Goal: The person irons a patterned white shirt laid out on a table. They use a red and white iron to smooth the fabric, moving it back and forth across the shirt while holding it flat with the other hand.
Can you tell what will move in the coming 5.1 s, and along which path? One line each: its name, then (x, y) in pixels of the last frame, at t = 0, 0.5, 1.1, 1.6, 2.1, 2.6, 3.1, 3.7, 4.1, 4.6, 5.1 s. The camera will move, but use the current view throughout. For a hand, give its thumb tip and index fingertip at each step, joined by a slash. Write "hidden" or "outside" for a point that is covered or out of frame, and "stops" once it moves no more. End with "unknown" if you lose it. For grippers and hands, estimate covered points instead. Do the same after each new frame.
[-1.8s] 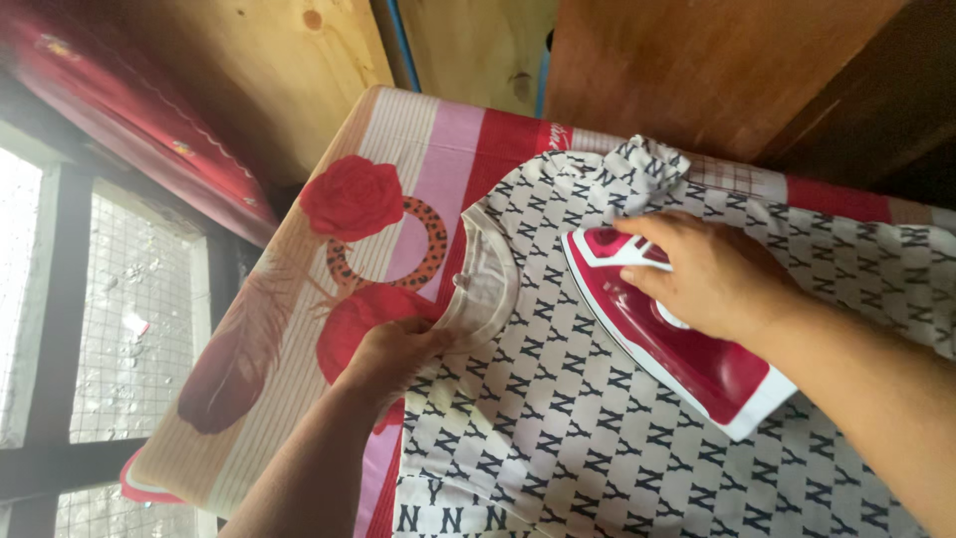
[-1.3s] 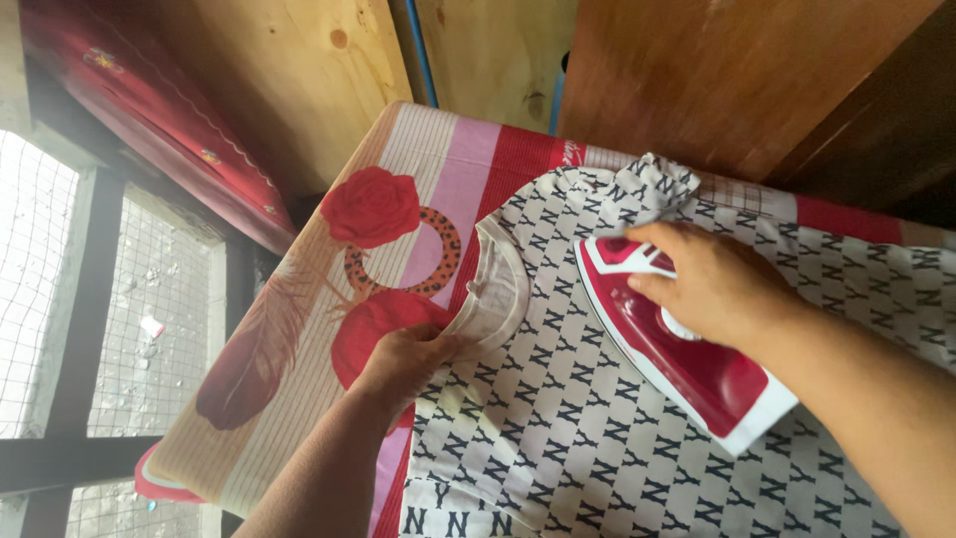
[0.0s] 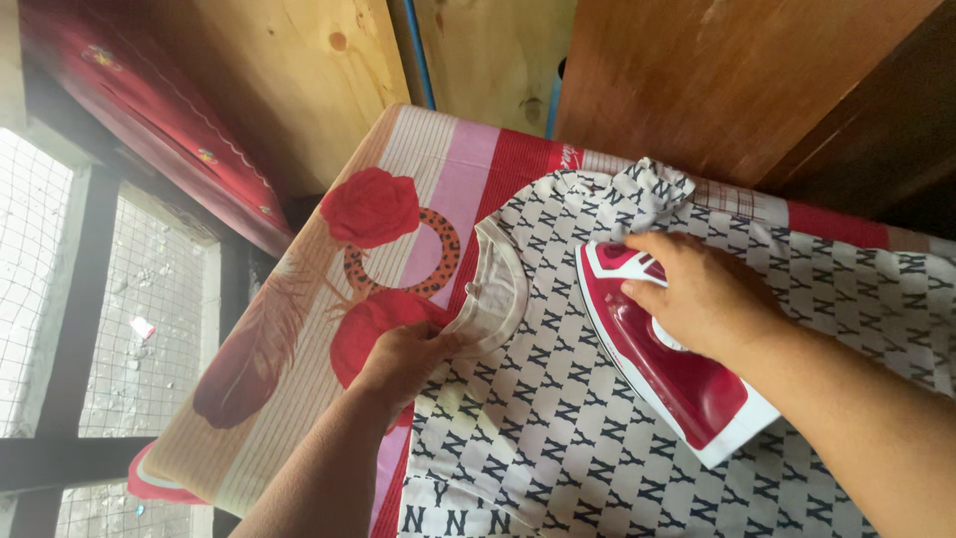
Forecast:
red and white iron: (677, 341) (729, 458) (652, 426) (714, 467) (636, 449) (679, 462) (730, 461) (671, 420) (738, 443) (688, 343) (699, 362)
left hand: (462, 337)/(460, 347) (460, 335)/(464, 344) (459, 336)/(458, 343) (459, 367)/(469, 363) (444, 358)/(463, 351) (450, 356)/(460, 367) (468, 336)/(460, 348) stops
right hand: (620, 284)/(628, 243) (675, 430)/(672, 365) (585, 397)/(576, 340) (666, 442)/(650, 386) (582, 427)/(563, 369) (627, 432)/(610, 368) (680, 429)/(669, 370) (612, 375)/(614, 316) (694, 374)/(708, 327) (647, 282)/(657, 244) (654, 302)/(667, 262)

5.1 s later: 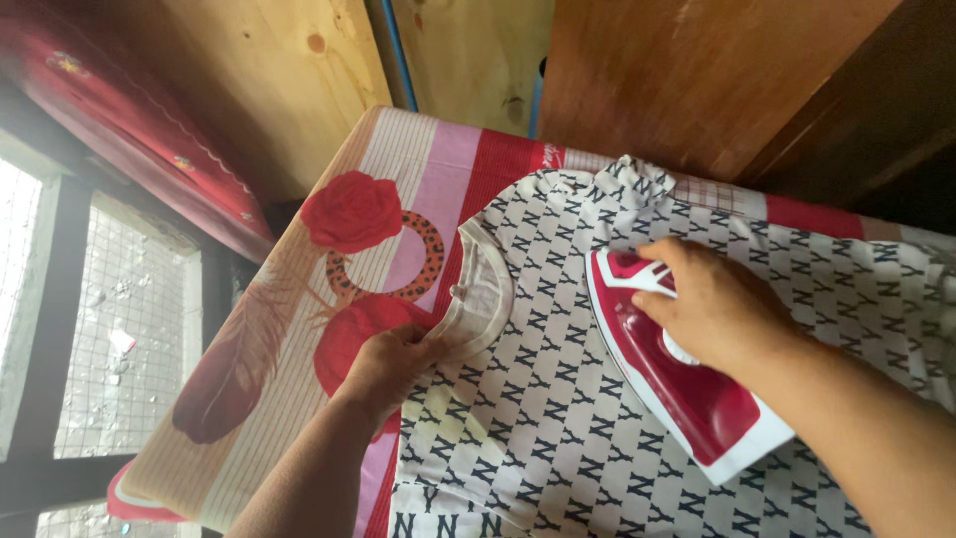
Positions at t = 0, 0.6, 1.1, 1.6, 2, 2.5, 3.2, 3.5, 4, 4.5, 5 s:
red and white iron: (684, 356) (730, 428) (718, 346) (777, 448) (778, 436) (767, 366) (807, 443) (802, 394) (816, 412) (830, 448) (822, 363)
left hand: (451, 338)/(450, 349) (450, 338)/(452, 346) (455, 341)/(445, 348) (499, 311)/(476, 279) (568, 372)/(566, 303) (566, 364)/(563, 304) (567, 359)/(555, 287) (565, 357)/(554, 288) (564, 366)/(551, 294) (574, 402)/(555, 291) (584, 380)/(543, 295)
right hand: (638, 298)/(650, 258) (678, 354)/(696, 308) (669, 282)/(686, 241) (741, 375)/(763, 332) (738, 355)/(761, 313) (725, 289)/(744, 252) (777, 362)/(805, 324) (773, 313)/(802, 281) (777, 323)/(814, 287) (806, 365)/(836, 341) (800, 280)/(840, 250)

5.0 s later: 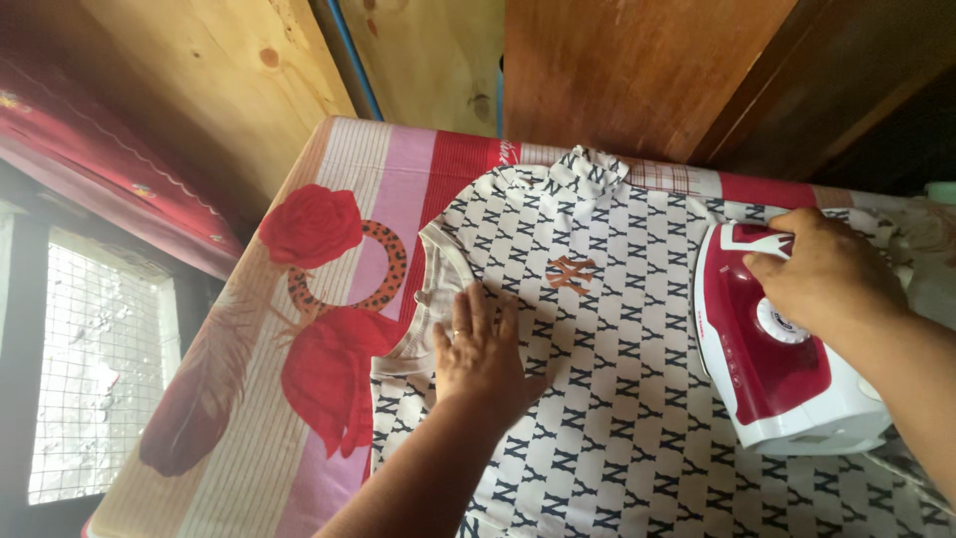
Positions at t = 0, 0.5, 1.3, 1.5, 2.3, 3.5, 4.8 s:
red and white iron: (780, 336) (811, 429) (804, 335) (805, 359) (790, 351) (685, 324) (656, 351)
left hand: (550, 377)/(504, 295) (574, 327)/(554, 265) (574, 318)/(555, 260) (572, 321)/(554, 261) (570, 327)/(547, 270) (539, 368)/(516, 300) (464, 358)/(448, 299)
right hand: (752, 256)/(788, 224) (784, 345)/(821, 312) (776, 256)/(818, 223) (780, 290)/(806, 262) (747, 277)/(769, 241) (636, 266)/(642, 226) (602, 299)/(606, 259)

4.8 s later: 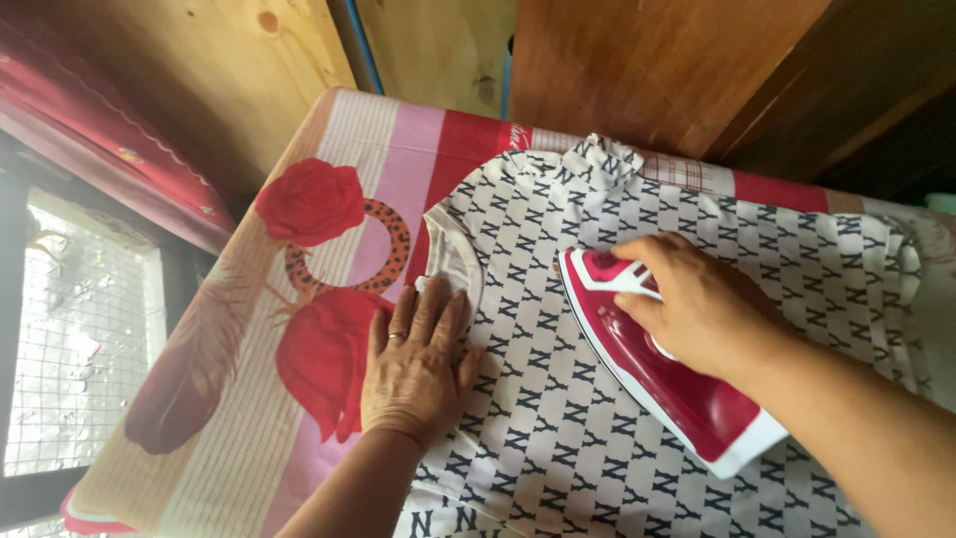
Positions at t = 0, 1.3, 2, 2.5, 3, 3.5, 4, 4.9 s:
red and white iron: (671, 353) (587, 403) (690, 465) (611, 410) (657, 456) (668, 464) (562, 414) (589, 442)
left hand: (472, 350)/(458, 289) (433, 351)/(410, 294) (427, 369)/(402, 312) (430, 373)/(403, 312) (429, 368)/(387, 323) (395, 365)/(401, 355) (393, 380)/(393, 385) (396, 411)/(350, 345)
right hand: (618, 298)/(624, 256) (531, 380)/(516, 328) (662, 459)/(648, 399) (555, 386)/(538, 333) (598, 433)/(583, 378) (626, 455)/(600, 399) (507, 399)/(483, 334) (531, 442)/(509, 375)

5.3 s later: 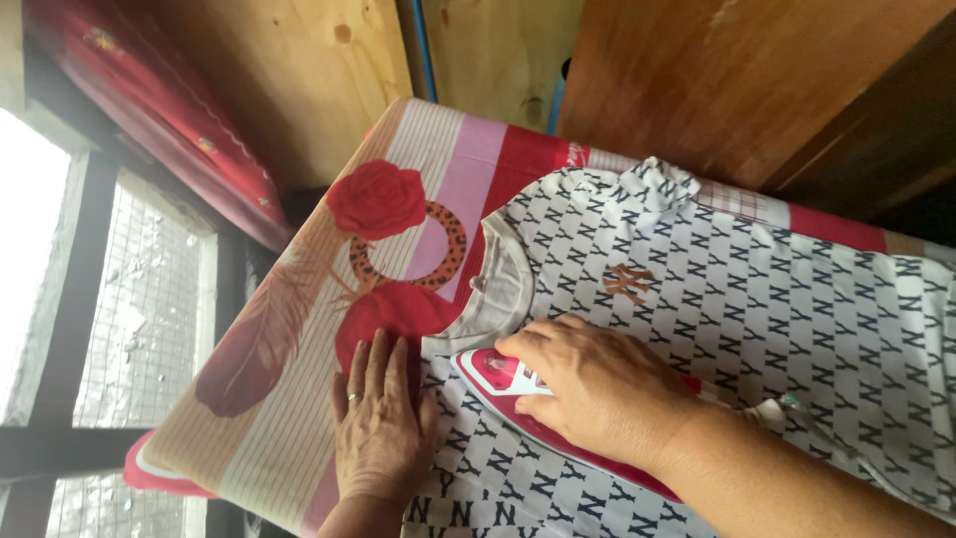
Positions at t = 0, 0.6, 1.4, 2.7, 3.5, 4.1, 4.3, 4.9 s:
red and white iron: (586, 414) (712, 501) (585, 445) (764, 478) (703, 328) (786, 470) (783, 461) (779, 385)
left hand: (430, 392)/(395, 336) (458, 390)/(431, 395) (453, 436)/(430, 426) (566, 353)/(549, 293) (549, 351)/(537, 287) (579, 408)/(578, 342) (572, 413)/(573, 349) (573, 420)/(578, 351)
right hand: (522, 406)/(500, 341) (676, 499)/(655, 430) (520, 434)/(504, 369) (700, 430)/(707, 368) (652, 269)/(666, 228) (738, 412)/(749, 367) (730, 395)/(741, 353) (735, 305)/(752, 271)

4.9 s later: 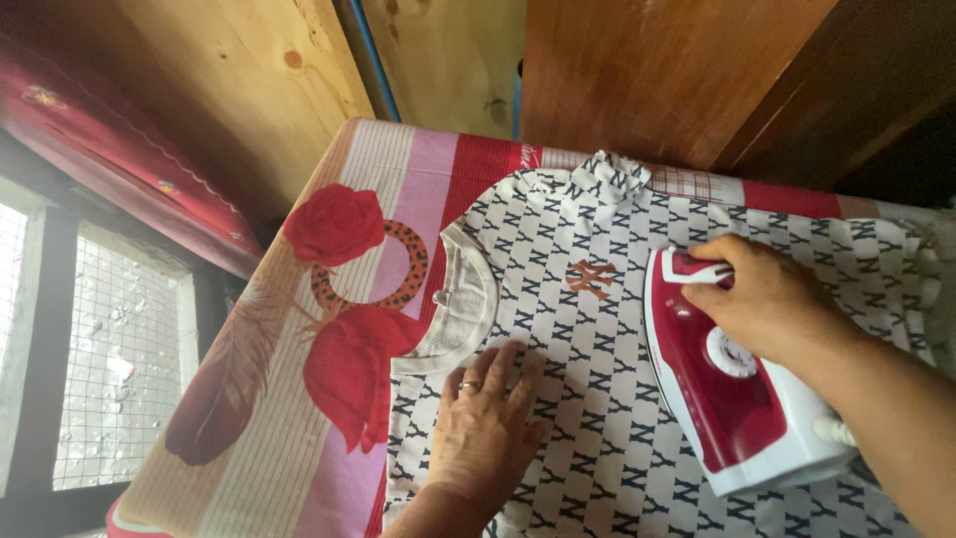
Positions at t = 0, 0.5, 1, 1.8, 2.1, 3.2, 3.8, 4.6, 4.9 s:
red and white iron: (738, 368) (819, 462) (811, 364) (823, 423) (823, 379) (713, 360) (790, 423) (756, 425) (787, 459)
left hand: (539, 428)/(536, 358) (577, 413)/(587, 350) (598, 406)/(601, 332) (564, 386)/(542, 301) (548, 401)/(522, 301) (561, 401)/(536, 294) (562, 399)/(528, 291) (559, 414)/(512, 310) (552, 433)/(516, 319)
right hand: (687, 292)/(702, 256) (801, 378)/(829, 350) (784, 275)/(811, 250) (774, 346)/(793, 312) (767, 310)/(782, 269) (645, 308)/(638, 266) (704, 366)/(699, 316) (687, 380)/(668, 329) (732, 430)/(710, 380)

